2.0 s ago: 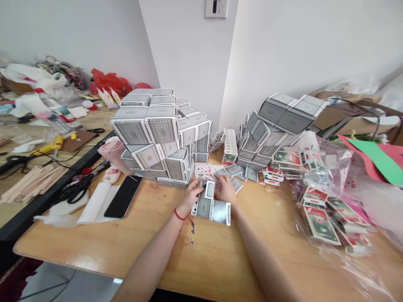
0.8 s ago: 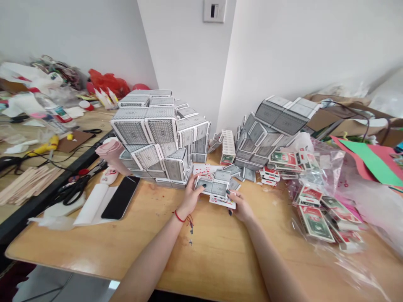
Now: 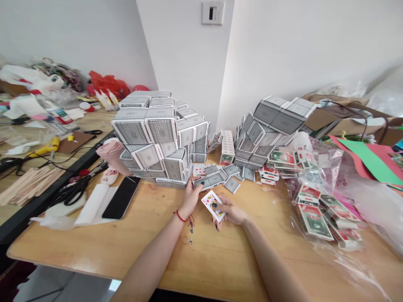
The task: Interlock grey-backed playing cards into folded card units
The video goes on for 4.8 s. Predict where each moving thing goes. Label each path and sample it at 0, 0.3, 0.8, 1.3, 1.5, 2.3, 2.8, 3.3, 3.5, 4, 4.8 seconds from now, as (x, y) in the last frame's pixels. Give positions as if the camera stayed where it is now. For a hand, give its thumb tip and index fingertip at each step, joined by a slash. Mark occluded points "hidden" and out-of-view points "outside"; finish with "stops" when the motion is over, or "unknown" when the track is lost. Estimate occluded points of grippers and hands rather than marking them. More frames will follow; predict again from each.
right hand: (215, 208)/(212, 204) (215, 206)/(210, 202) (214, 206)/(209, 203) (214, 206)/(210, 205) (213, 206)/(210, 206) (214, 206)/(212, 205) (214, 204)/(213, 204) (214, 204)/(212, 205) (213, 202)/(212, 205) (214, 202)/(213, 206) (213, 199)/(211, 204)

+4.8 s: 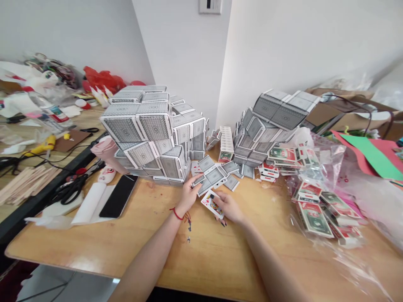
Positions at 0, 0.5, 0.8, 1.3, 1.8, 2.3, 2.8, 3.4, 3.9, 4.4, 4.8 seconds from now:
interlocked grey-backed card unit: (210, 175) (211, 177) (211, 177) (213, 177) (211, 176) (214, 177) (217, 180) (214, 177) stops
playing card with colourful face: (213, 204) (214, 203) (215, 203) (217, 201) (215, 198) (217, 198) (218, 198) (215, 194) (216, 194) stops
left hand: (201, 185)/(204, 176) (202, 186)/(204, 177) (202, 186)/(205, 177) (205, 187)/(207, 177) (201, 184)/(202, 176) (204, 187)/(207, 178) (208, 192)/(211, 181) (204, 188)/(206, 178) (206, 190)/(208, 180) (207, 190)/(208, 180) (204, 188)/(205, 179)

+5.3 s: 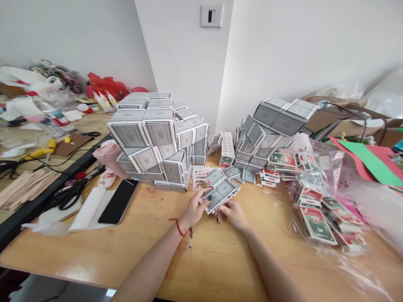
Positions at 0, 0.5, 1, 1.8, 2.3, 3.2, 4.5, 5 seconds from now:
interlocked grey-backed card unit: (220, 190) (218, 189) (221, 189) (224, 188) (222, 187) (212, 210) (211, 191) (209, 190)
left hand: (210, 200)/(212, 190) (215, 210)/(211, 188) (215, 210)/(214, 188) (215, 206)/(215, 191) (214, 203)/(208, 185) (208, 192)/(207, 186) (206, 186)/(204, 179) (206, 184)/(205, 178)
right hand: (216, 208)/(216, 214) (217, 207)/(217, 203) (218, 206)/(218, 205) (219, 200)/(223, 208) (219, 202)/(219, 203) (211, 192)/(207, 180) (242, 196)/(243, 197) (239, 204)/(243, 208)

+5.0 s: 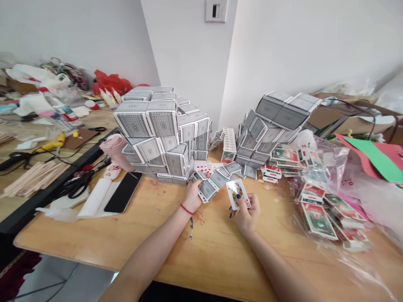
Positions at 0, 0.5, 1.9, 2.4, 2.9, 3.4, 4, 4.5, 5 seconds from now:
interlocked grey-backed card unit: (210, 184) (210, 183) (209, 183) (210, 184) (211, 184) (212, 185) (218, 187) (218, 202) (217, 202)
playing card with colourful face: (238, 194) (229, 194) (231, 192) (231, 192) (231, 192) (232, 193) (242, 187) (236, 190) (235, 190)
left hand: (207, 177)/(206, 172) (207, 179)/(206, 173) (208, 181)/(205, 175) (209, 181)/(204, 176) (210, 183)/(204, 176) (211, 183)/(203, 174) (204, 187)/(202, 176) (214, 191)/(212, 188) (214, 191)/(215, 189)
right hand: (239, 197)/(243, 201) (230, 197)/(229, 197) (232, 193)/(231, 193) (231, 193)/(229, 193) (231, 193)/(229, 193) (231, 193)/(231, 195) (241, 187)/(242, 192) (239, 187)/(236, 191) (237, 188)/(239, 196)

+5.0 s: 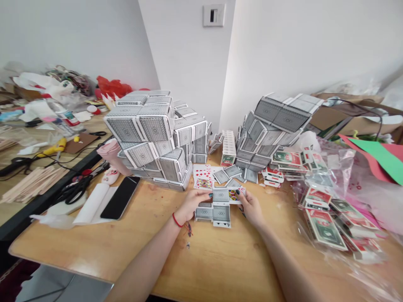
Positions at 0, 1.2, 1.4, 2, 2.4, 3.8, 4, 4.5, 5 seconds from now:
interlocked grey-backed card unit: (216, 208) (217, 211) (215, 214) (216, 212) (216, 211) (227, 211) (227, 212) (218, 207) (218, 205)
playing card with colourful face: (236, 195) (233, 198) (233, 200) (233, 200) (233, 198) (240, 194) (241, 194) (249, 187) (242, 188)
left hand: (213, 196)/(214, 194) (217, 200)/(215, 200) (215, 202)/(214, 201) (217, 201)/(215, 202) (217, 200)/(213, 200) (223, 200)/(221, 200) (223, 200)/(221, 201) (212, 196)/(210, 196) (214, 196)/(211, 195)
right hand: (237, 193)/(239, 201) (232, 200)/(234, 203) (232, 205)/(233, 207) (232, 205)/(235, 209) (233, 199)/(238, 208) (246, 192)/(244, 195) (246, 193)/(244, 196) (264, 188)/(264, 194) (252, 188)/(254, 195)

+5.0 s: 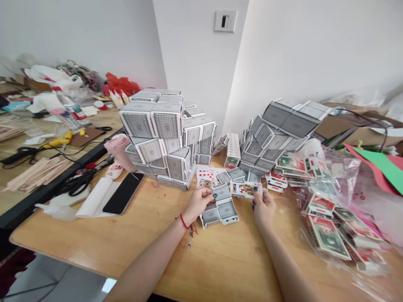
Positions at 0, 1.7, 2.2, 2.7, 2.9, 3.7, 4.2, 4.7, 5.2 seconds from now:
interlocked grey-backed card unit: (220, 206) (221, 209) (221, 209) (221, 194) (221, 194) (221, 192) (222, 192) stops
playing card with colourful face: (247, 190) (236, 186) stops
left hand: (217, 196)/(213, 195) (218, 198)/(216, 196) (218, 199)/(215, 197) (219, 207)/(226, 208) (223, 213)/(230, 210) (228, 215)/(232, 199) (222, 212)/(222, 191) (221, 215)/(220, 195) (220, 210)/(223, 193)
right hand: (255, 191)/(257, 198) (235, 197)/(229, 199) (234, 200)/(227, 195) (239, 195)/(227, 193) (236, 195)/(228, 193) (236, 196)/(229, 194) (233, 201)/(227, 191) (234, 204)/(231, 191) (229, 206)/(227, 192)

